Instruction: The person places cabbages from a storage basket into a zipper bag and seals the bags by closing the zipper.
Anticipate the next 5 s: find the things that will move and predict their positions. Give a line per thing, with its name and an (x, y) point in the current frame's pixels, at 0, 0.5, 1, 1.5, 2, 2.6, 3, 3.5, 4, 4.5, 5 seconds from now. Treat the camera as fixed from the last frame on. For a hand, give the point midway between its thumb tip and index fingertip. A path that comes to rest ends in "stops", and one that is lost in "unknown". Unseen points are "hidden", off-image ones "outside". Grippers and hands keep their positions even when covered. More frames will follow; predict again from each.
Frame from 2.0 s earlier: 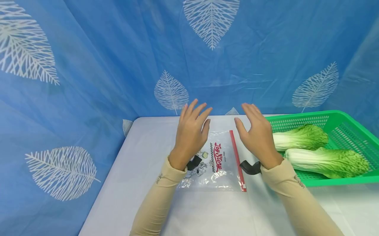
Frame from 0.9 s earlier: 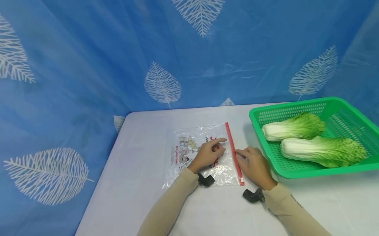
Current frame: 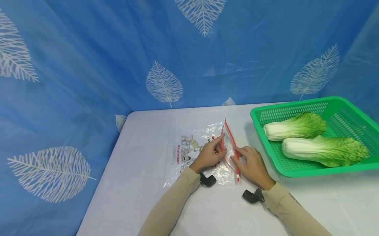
clear printed zipper bag with red seal: (200, 154) (200, 153) (197, 147) (194, 143) (200, 144) (200, 144) (197, 144) (194, 144) (193, 142) stops
left hand: (227, 143) (226, 144) (223, 139) (219, 137) (212, 135) (215, 137) (214, 136) (214, 136) (213, 135) stops
right hand: (235, 153) (234, 145) (234, 147) (233, 149) (235, 148) (234, 149) (235, 151) (261, 161) (310, 130) (311, 139) (310, 145)

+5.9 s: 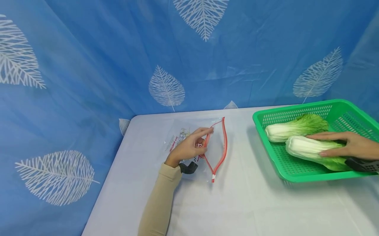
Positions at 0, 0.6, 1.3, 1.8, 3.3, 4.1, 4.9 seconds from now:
clear printed zipper bag with red seal: (192, 146) (194, 146) (193, 146) (190, 145) (188, 140) (189, 139) (191, 137)
napa cabbage: (324, 151) (321, 140) (277, 140) (241, 159) (229, 169) (229, 170) (224, 160)
right hand: (316, 144) (314, 132) (274, 128) (239, 145) (218, 163) (233, 170) (225, 157)

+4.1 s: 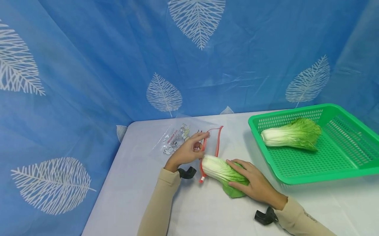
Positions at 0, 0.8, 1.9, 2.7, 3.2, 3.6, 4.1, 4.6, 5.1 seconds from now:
clear printed zipper bag with red seal: (187, 144) (188, 142) (180, 143) (179, 143) (178, 142) (178, 141) (183, 143) (177, 140) (183, 135)
napa cabbage: (227, 174) (222, 163) (209, 161) (209, 158) (208, 158) (206, 159) (205, 154) (201, 150) (200, 149)
left hand: (209, 143) (209, 138) (207, 137) (206, 136) (210, 136) (211, 137) (209, 134) (205, 128) (205, 128)
right hand: (231, 173) (223, 160) (210, 159) (215, 162) (215, 161) (212, 157) (217, 152) (212, 143) (210, 145)

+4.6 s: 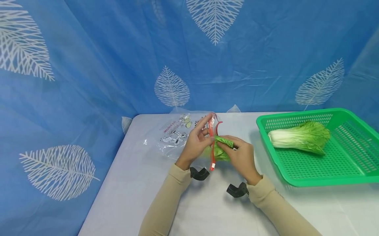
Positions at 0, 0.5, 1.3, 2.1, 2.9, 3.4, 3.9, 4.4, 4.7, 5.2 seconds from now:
clear printed zipper bag with red seal: (185, 136) (192, 131) (197, 131) (210, 107) (220, 96) (208, 86) (208, 105) (183, 113) (168, 116) (168, 135)
napa cabbage: (209, 147) (207, 146) (212, 142) (215, 112) (220, 103) (209, 97) (211, 122) (182, 127) (167, 130) (160, 141)
left hand: (215, 125) (215, 125) (207, 118) (193, 89) (198, 82) (183, 64) (179, 80) (161, 88) (150, 88) (176, 117)
right hand: (221, 141) (218, 142) (239, 135) (240, 98) (246, 79) (237, 54) (230, 78) (210, 90) (195, 95) (192, 134)

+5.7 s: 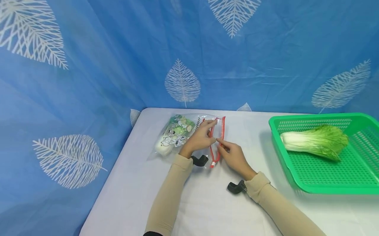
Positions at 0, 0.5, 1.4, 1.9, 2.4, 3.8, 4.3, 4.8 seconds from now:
napa cabbage: (315, 142) (315, 142) (315, 142) (315, 143) (314, 142) (315, 131) (287, 121) (247, 146)
right hand: (218, 143) (225, 147) (285, 130) (301, 137) (296, 141) (300, 122) (277, 120) (241, 139)

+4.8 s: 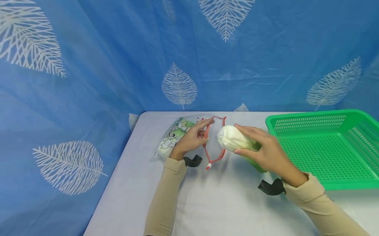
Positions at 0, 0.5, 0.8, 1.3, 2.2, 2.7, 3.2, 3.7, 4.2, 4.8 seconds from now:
clear printed zipper bag with red seal: (189, 138) (190, 139) (189, 140) (190, 140) (190, 141) (190, 141) (192, 141) (196, 141) (200, 143) (204, 143)
napa cabbage: (174, 137) (174, 137) (174, 137) (174, 137) (174, 137) (174, 137) (174, 137) (181, 137) (185, 137) (190, 138)
napa cabbage: (244, 146) (240, 154) (235, 158) (232, 157) (233, 159) (233, 158) stops
left hand: (213, 129) (214, 130) (214, 131) (216, 133) (215, 134) (216, 134) (218, 135) (220, 134) (225, 136) (228, 138)
right hand: (238, 140) (232, 147) (227, 151) (221, 156) (233, 157) stops

